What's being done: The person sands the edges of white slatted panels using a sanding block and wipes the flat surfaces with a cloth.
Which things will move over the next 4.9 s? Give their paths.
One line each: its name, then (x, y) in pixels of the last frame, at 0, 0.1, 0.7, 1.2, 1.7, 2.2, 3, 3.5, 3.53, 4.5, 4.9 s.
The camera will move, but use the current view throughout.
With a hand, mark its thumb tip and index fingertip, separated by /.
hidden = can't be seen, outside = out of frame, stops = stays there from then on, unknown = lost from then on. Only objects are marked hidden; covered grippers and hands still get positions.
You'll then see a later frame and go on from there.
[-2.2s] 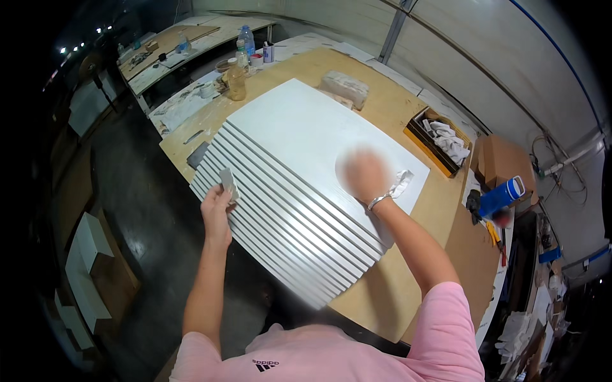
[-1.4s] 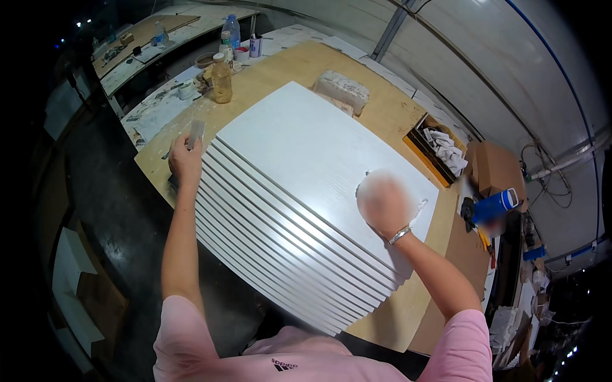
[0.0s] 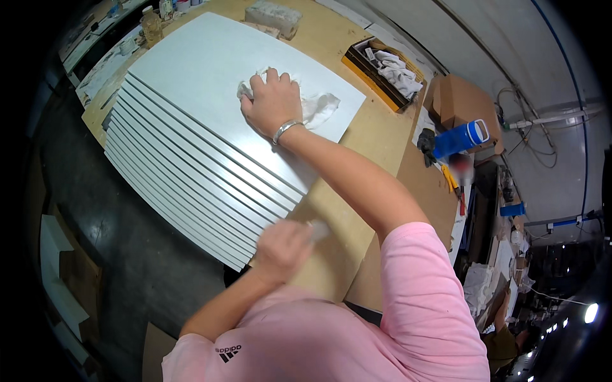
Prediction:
grey sanding block: (317, 231) (312, 230) (142, 108) (119, 92) (292, 238) (301, 233) (245, 196) (118, 100) (122, 102) (114, 103) (183, 167)
left hand: (307, 243)/(309, 227) (299, 243)/(299, 229) (143, 117)/(137, 111) (121, 97)/(116, 95) (272, 241)/(274, 229) (290, 246)/(287, 233) (241, 205)/(236, 192) (119, 110)/(115, 107) (123, 114)/(119, 110) (115, 108)/(110, 109) (184, 176)/(175, 167)
right hand: (247, 98)/(258, 87) (246, 100)/(256, 89) (260, 103)/(267, 90) (260, 102)/(265, 87) (255, 102)/(264, 91) (249, 101)/(259, 91) (258, 101)/(268, 88) stops

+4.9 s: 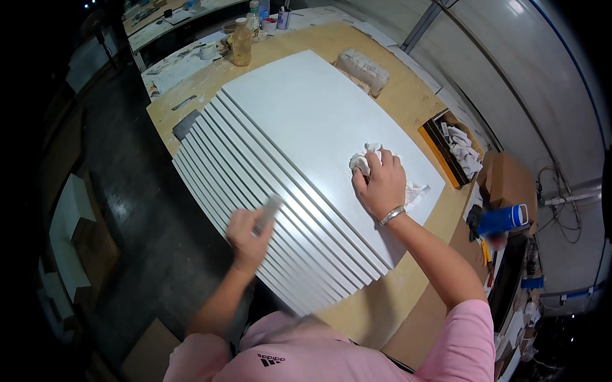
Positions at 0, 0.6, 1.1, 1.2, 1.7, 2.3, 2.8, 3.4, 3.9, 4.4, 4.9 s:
grey sanding block: (269, 212) (345, 288) (349, 296) (351, 287) (362, 288) (331, 283) (231, 183) (187, 130) (290, 261) (315, 286) (199, 150)
left hand: (268, 220)/(262, 211) (337, 296)/(340, 285) (340, 305)/(343, 296) (341, 298)/(344, 287) (350, 299)/(358, 288) (324, 292)/(326, 281) (232, 192)/(226, 184) (186, 137)/(181, 132) (287, 268)/(283, 261) (311, 293)/(308, 287) (200, 157)/(193, 154)
right hand: (360, 170)/(368, 159) (351, 163)/(359, 158) (348, 160)/(358, 152) (350, 160)/(359, 151) (348, 160)/(358, 153) (346, 162)/(355, 153) (354, 168)/(364, 160) (364, 175)/(373, 159) (356, 166)/(365, 156) (354, 162)/(363, 154) (362, 171)/(370, 156)

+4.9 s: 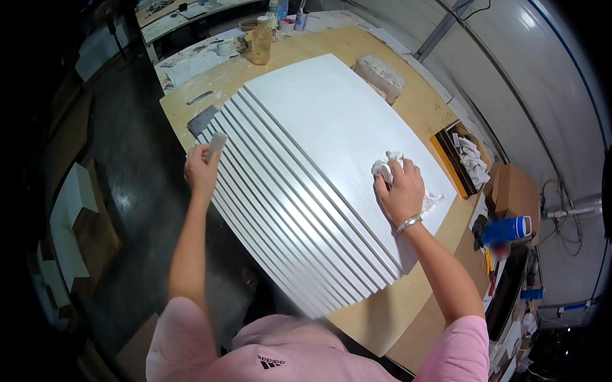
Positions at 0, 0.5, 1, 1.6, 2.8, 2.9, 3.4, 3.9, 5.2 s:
grey sanding block: (216, 145) (200, 141) (317, 290) (255, 230) (282, 264) (309, 292) (264, 260) (191, 157) (319, 313)
left hand: (216, 153)/(209, 149) (199, 150)/(194, 142) (312, 296)/(310, 288) (254, 236)/(248, 229) (280, 271)/(277, 265) (305, 297)/(304, 292) (264, 267)/(258, 263) (193, 165)/(187, 160) (312, 317)/(311, 311)
right hand: (380, 177)/(389, 164) (381, 177)/(390, 165) (376, 170)/(386, 162) (378, 172)/(388, 163) (378, 169)/(388, 162) (376, 168)/(387, 160) (376, 169)/(386, 161) (383, 177)/(392, 164) (375, 164)/(386, 155)

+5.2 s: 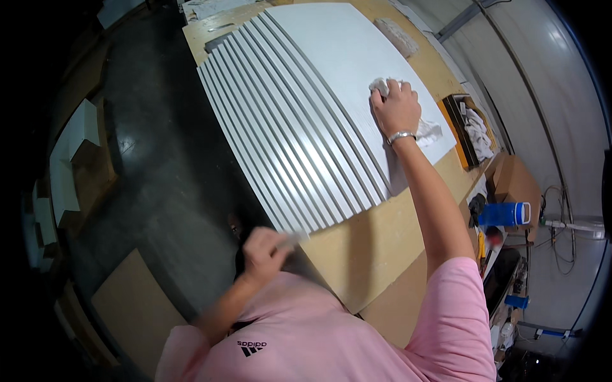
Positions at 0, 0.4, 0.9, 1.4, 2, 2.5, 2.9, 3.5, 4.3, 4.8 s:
grey sanding block: (293, 240) (289, 228) (285, 243) (271, 253) (324, 222) (341, 230) (336, 225) (352, 214) (380, 207) (384, 209)
left hand: (285, 244)/(283, 234) (283, 239)/(284, 223) (276, 251)/(281, 238) (262, 260)/(266, 247) (309, 234)/(319, 218) (326, 237)/(339, 223) (325, 233)/(332, 217) (336, 223)/(348, 206) (360, 216)/(380, 201) (363, 212)/(386, 202)
right hand: (374, 92)/(386, 87) (373, 89)/(382, 85) (371, 87)/(382, 82) (370, 86)/(383, 77) (369, 88)/(380, 84) (369, 90)/(380, 86) (370, 91)/(380, 87) (369, 101)/(375, 85) (380, 111)/(384, 97) (379, 110)/(384, 96)

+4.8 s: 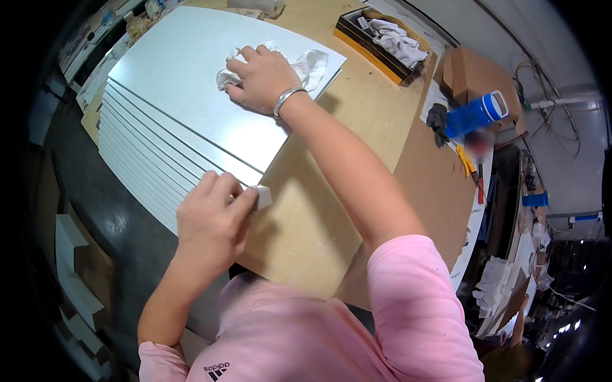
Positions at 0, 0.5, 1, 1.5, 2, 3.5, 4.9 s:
grey sanding block: (260, 198) (249, 192) (244, 183) (241, 186) (242, 185) (177, 197) (215, 251)
white cloth: (275, 70) (277, 69) (277, 68) (278, 68) (278, 69) (277, 70) (243, 63)
left hand: (239, 212)/(251, 191) (232, 206)/(243, 185) (234, 197)/(234, 174) (230, 199)/(233, 177) (233, 200)/(232, 176) (174, 209)/(170, 191) (199, 255)/(221, 239)
right hand: (231, 87)/(233, 69) (231, 86)/(234, 72) (231, 85)/(233, 71) (231, 85)/(234, 71) (232, 85)/(236, 71) (232, 84)/(236, 66) (229, 237)/(219, 223)

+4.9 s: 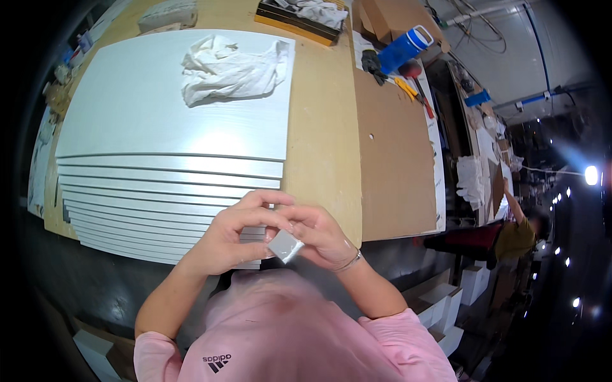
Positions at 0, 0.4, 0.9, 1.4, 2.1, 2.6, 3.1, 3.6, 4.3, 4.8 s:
grey sanding block: (285, 244) (307, 189) (300, 181) (295, 181) (293, 180) (292, 182) (294, 184) (311, 172) (298, 179) (299, 181)
white cloth: (234, 71) (244, 65) stops
left hand: (271, 258)/(287, 231) (228, 84)/(235, 55) (228, 90)/(225, 60) stops
right hand: (294, 224)/(269, 222) (318, 189)/(306, 175) (296, 191)/(303, 171) (291, 189)/(300, 172) (286, 188)/(292, 169) (284, 189)/(290, 171) (285, 184)/(292, 175) (312, 177)/(305, 159) (309, 188)/(305, 172) (293, 191)/(299, 165)

